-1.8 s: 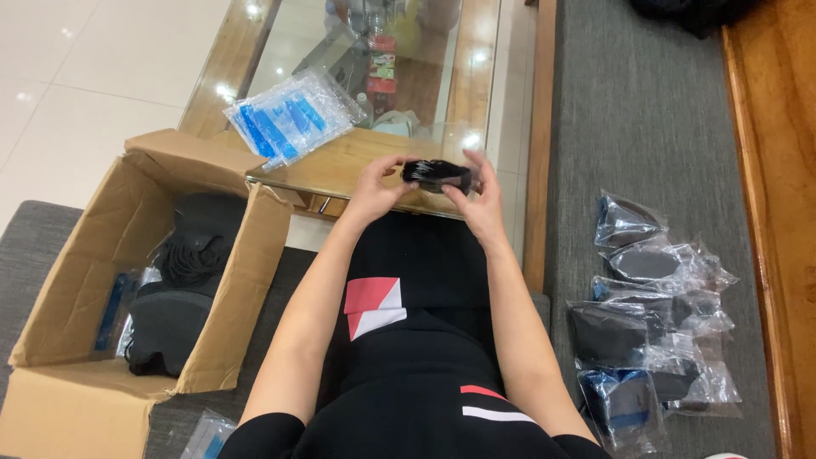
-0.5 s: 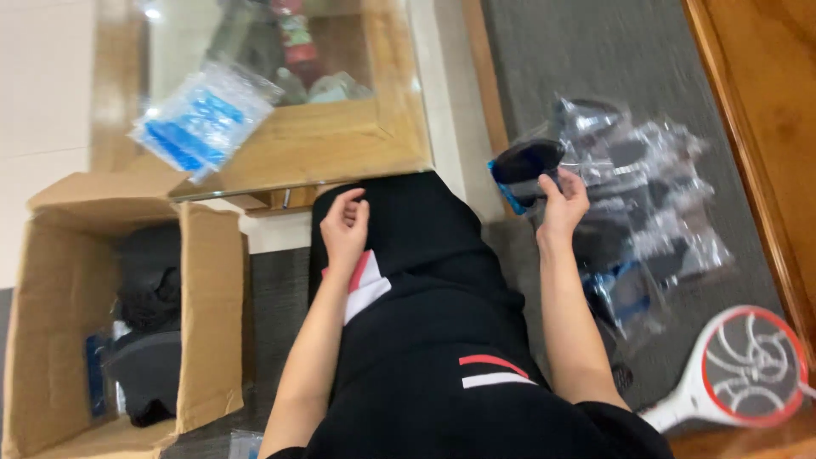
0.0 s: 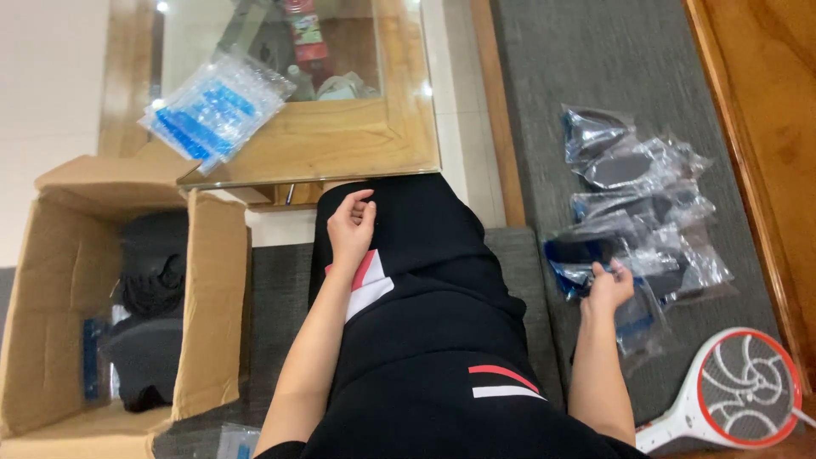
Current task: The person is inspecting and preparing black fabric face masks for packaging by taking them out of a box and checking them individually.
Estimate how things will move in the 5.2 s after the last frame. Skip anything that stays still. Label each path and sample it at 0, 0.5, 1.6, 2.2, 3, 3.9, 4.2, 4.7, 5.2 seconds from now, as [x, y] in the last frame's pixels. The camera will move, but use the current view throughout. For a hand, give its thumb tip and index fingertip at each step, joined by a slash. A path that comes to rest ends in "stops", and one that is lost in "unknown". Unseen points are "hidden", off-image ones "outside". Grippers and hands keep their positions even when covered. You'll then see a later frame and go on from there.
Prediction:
black masks in clear and blue plastic bag: [589, 255] [598, 267] [581, 272] stops
stack of black fabric masks: [140, 361] [140, 361] [140, 361] [145, 359] [74, 375] [360, 134] [360, 137] [344, 156] [344, 177]
left hand: [370, 205]/[370, 192] [370, 204]/[373, 197] [15, 332]/outside [143, 359]/[126, 315] [67, 391]/[1, 360] [371, 145]/[369, 106] [367, 148]/[368, 109] [378, 179]/[371, 165] [362, 178]/[350, 178]
right hand: [593, 261]/[613, 261] [623, 284]/[648, 283] [408, 215]/[398, 213] [401, 219]/[391, 218] [406, 214]/[395, 214] [379, 147]/[378, 129] [379, 150]/[378, 136] [365, 165]/[377, 138] [366, 184]/[383, 148]

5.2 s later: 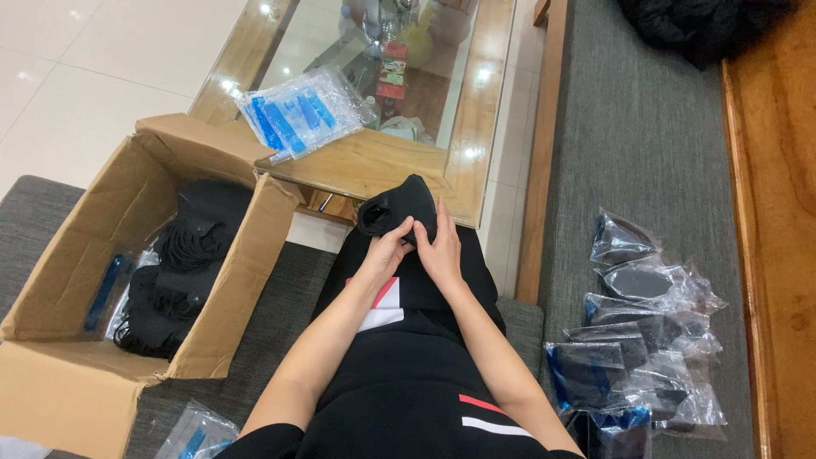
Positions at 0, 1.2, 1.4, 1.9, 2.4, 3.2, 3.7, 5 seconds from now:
black fabric face mask: hidden hidden hidden [413, 198] [436, 188] [459, 186] stops
right hand: [417, 223]/[442, 196] [422, 221]/[423, 203] [423, 221]/[421, 202] [416, 221]/[419, 216] [455, 203]/[459, 202] [464, 204]/[473, 196] [416, 222]/[438, 197] [427, 217]/[430, 211]

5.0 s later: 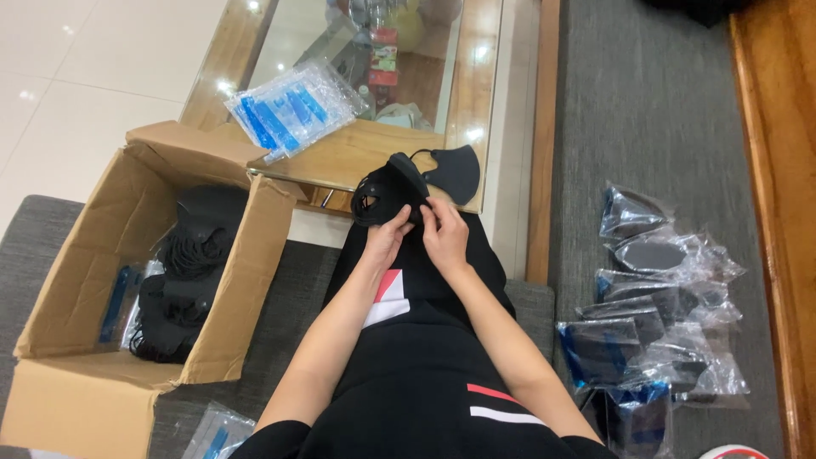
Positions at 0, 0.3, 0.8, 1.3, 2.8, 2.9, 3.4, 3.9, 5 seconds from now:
black fabric face mask: [408, 179] [448, 158] [455, 167] [450, 167] [455, 172] [455, 172] [455, 172] hidden hidden
black fabric face mask: hidden hidden hidden hidden hidden [409, 180] [410, 183] [455, 164] [448, 166]
right hand: [423, 205]/[425, 199] [462, 186]/[462, 184] [467, 186]/[474, 182] [461, 188]/[469, 179] [419, 210]/[420, 188] [417, 211]/[414, 200] [430, 199]/[429, 195] [468, 185]/[468, 184] [459, 184]/[467, 175]

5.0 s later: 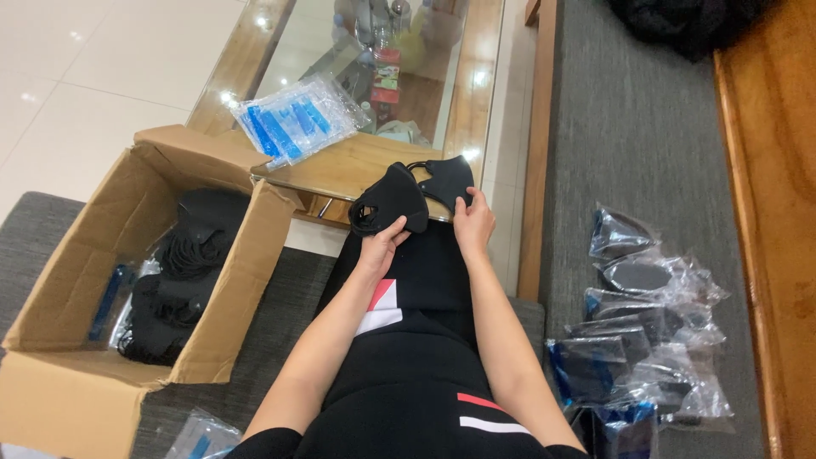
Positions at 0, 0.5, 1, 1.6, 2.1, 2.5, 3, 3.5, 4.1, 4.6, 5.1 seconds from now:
black fabric face mask: hidden hidden hidden [411, 194] [407, 191] [455, 178] [454, 185] stops
left hand: [408, 216]/[391, 198] [412, 221]/[395, 204] [412, 219]/[402, 205] [410, 217]/[401, 204] [414, 219]/[398, 202] [404, 215]/[394, 201] [406, 217]/[397, 201] [410, 219]/[399, 204] stops
right hand: [459, 199]/[467, 190] [421, 224]/[432, 200] [423, 226]/[434, 197] [422, 226]/[422, 219] [432, 210]/[432, 205] [468, 199]/[466, 199] [470, 204]/[481, 193] [457, 206]/[467, 194] [419, 219]/[430, 194] [423, 225]/[433, 196] [420, 225]/[420, 220]

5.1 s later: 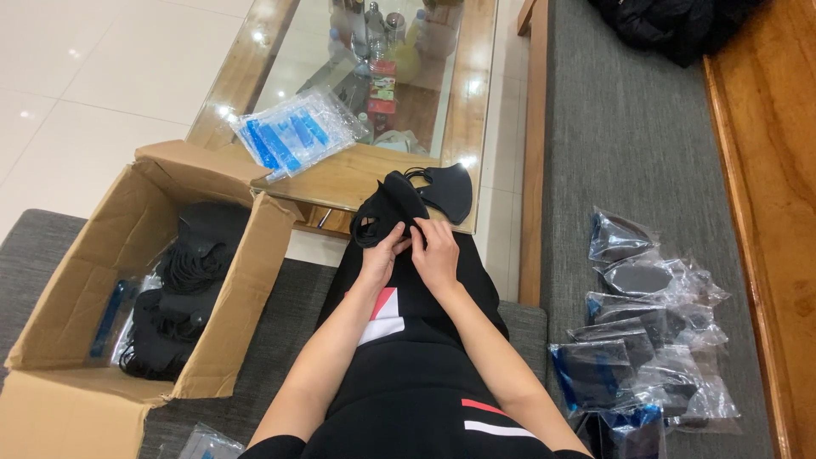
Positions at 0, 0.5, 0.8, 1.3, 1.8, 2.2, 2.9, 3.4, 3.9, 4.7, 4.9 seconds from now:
stack of black fabric masks: [384, 215] [383, 222] [385, 209] [387, 210] [387, 211] [376, 230] [409, 233] [526, 224] [465, 180] [446, 192] [437, 197]
black fabric face mask: [405, 198] [399, 194] [445, 179] [449, 189] [446, 190] [445, 179] stops
left hand: [405, 218]/[398, 208] [408, 222]/[400, 210] [401, 218]/[397, 212] [404, 220]/[397, 210] [405, 224]/[395, 212] [393, 245]/[385, 233] [423, 258]/[416, 240] [526, 243]/[529, 238] [472, 191]/[470, 190] [458, 206]/[445, 197] [451, 208]/[437, 196]
right hand: [413, 226]/[413, 221] [423, 215]/[419, 212] [457, 203]/[458, 203] [463, 207]/[477, 197] [457, 208]/[465, 198] [462, 233]/[462, 220] [623, 367]/[626, 343] [681, 447]/[694, 429] [580, 269]/[575, 257] [473, 164]/[478, 137] [466, 165]/[463, 149]

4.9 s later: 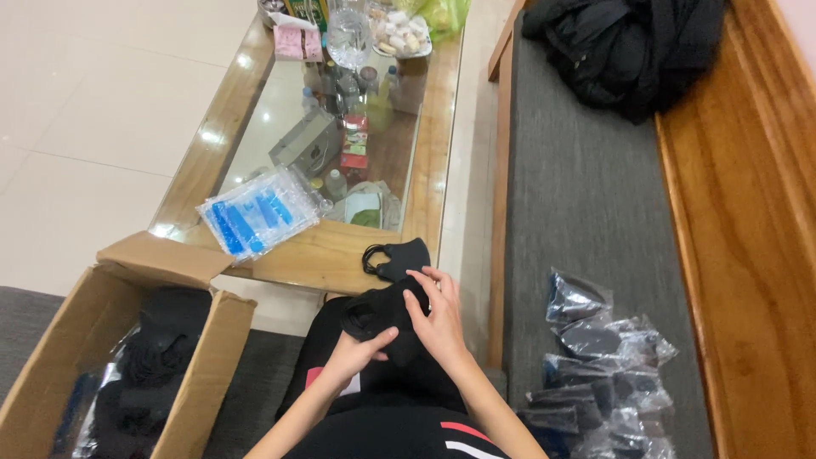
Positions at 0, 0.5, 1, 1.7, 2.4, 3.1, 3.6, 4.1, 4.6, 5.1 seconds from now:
stack of black fabric masks: [383, 319] [344, 302] [321, 298] [328, 298] [350, 295] [356, 308] [346, 304] [339, 301] [316, 291] [319, 291]
black fabric face mask: hidden [372, 289] [395, 251] [401, 258] [400, 252] [400, 252] [400, 252] [400, 252] hidden hidden
black fabric face mask: hidden hidden hidden hidden hidden hidden hidden [356, 278] [401, 260] [400, 261]
left hand: [396, 330]/[387, 306] [369, 312]/[356, 301] [339, 306]/[333, 308] [351, 306]/[339, 311] [362, 304]/[363, 295] [370, 323]/[366, 305] [367, 315]/[357, 301] [362, 306]/[350, 292] [333, 299]/[324, 292] [336, 299]/[326, 293]
right hand: [408, 293]/[407, 273] [379, 315]/[378, 306] [408, 277]/[408, 273] [414, 279]/[432, 274] [391, 281]/[396, 263] [383, 283]/[379, 267] [377, 297]/[378, 290] [376, 298]/[377, 290] [414, 279]/[419, 273] [414, 279]/[421, 272]

